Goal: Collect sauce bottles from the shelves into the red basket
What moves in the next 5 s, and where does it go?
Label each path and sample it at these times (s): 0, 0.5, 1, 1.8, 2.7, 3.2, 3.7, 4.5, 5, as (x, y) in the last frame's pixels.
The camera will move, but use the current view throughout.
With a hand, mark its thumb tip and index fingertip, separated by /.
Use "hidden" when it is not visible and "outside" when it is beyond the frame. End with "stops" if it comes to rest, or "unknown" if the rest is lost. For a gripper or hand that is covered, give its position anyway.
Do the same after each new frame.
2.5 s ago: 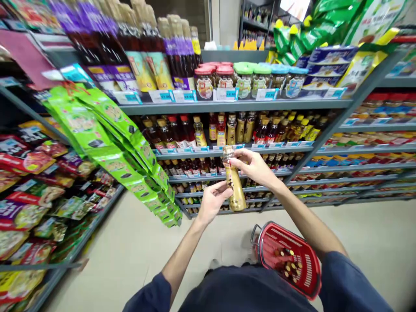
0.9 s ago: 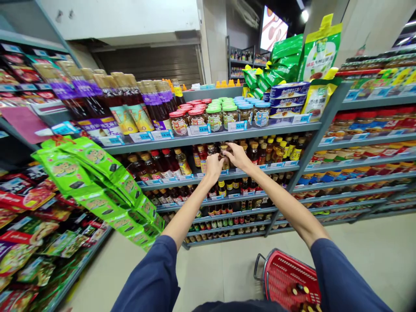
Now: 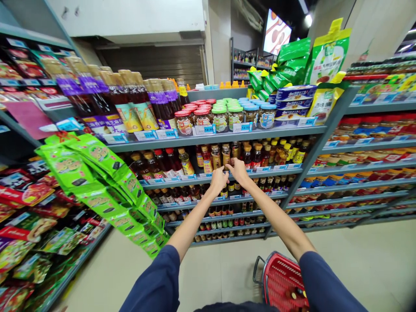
small dark bottle with yellow label: hidden hidden hidden hidden hidden hidden hidden (282, 233) (215, 268)
left hand: (228, 172)/(225, 166) (216, 174)/(216, 172) (215, 171)/(215, 170) (220, 169)/(217, 169) unknown
right hand: (226, 165)/(228, 161) (231, 171)/(231, 170) (230, 170)/(230, 168) (228, 166)/(231, 162) outside (291, 303)/(295, 307) unknown

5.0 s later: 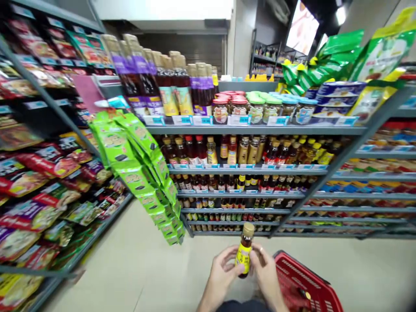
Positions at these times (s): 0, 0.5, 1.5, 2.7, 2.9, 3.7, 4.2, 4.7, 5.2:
small dark bottle with yellow label: (244, 253) (223, 247) (326, 235) (355, 160) (344, 157) (326, 157) stops
left hand: (247, 265)/(243, 247) (221, 255)/(221, 240) (333, 244)/(318, 235) (378, 153)/(365, 149) (370, 151)/(360, 147) (338, 148)/(333, 149) (334, 149)/(328, 151) (341, 149)/(333, 144) (319, 168)/(315, 167)
right hand: (251, 251)/(248, 245) (225, 249)/(225, 238) (337, 244)/(324, 230) unknown

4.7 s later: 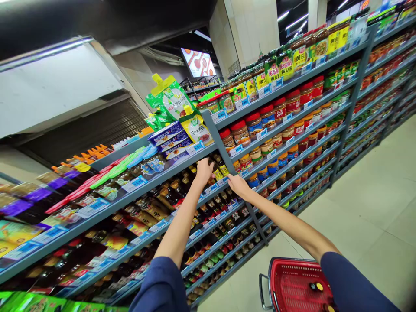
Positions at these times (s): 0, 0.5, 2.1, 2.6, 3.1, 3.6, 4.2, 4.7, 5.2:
curvy green oil bottle with white label: hidden hidden hidden hidden (309, 310) (284, 284) (231, 266) outside outside
left hand: (214, 164)/(211, 161) (217, 184)/(217, 183) outside outside outside (273, 290)/(269, 278) (227, 287)/(231, 273) outside outside
right hand: (229, 180)/(228, 178) (226, 181)/(226, 177) outside unknown

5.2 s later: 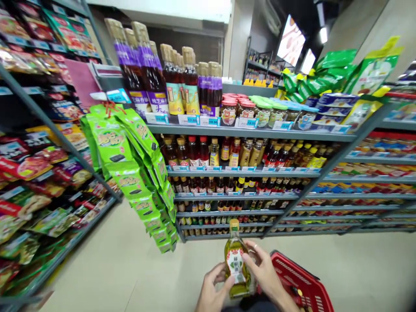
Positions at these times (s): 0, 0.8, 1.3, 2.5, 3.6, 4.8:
curvy green oil bottle with white label: (237, 262) (242, 273) (245, 272) (313, 236) (275, 206) (271, 205)
left hand: (234, 275)/(232, 262) (245, 277)/(245, 268) (250, 276)/(247, 264) (330, 235)/(322, 228) (281, 206)/(280, 204) (277, 205)/(273, 203)
right hand: (243, 254)/(241, 242) (253, 266)/(250, 255) (255, 263)/(252, 253) (337, 234)/(328, 226) (288, 206)/(284, 202) (282, 205)/(281, 203)

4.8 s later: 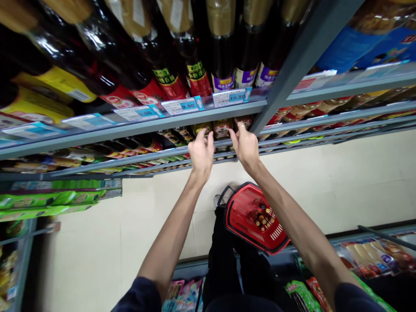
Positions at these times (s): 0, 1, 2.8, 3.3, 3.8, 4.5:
left hand: (211, 132)/(209, 128) (199, 139)/(193, 129) (216, 205)/(215, 203) (212, 249)/(212, 253) (225, 242)/(223, 243) unknown
right hand: (229, 132)/(232, 124) (207, 128)/(208, 128) (247, 199)/(249, 200) unknown

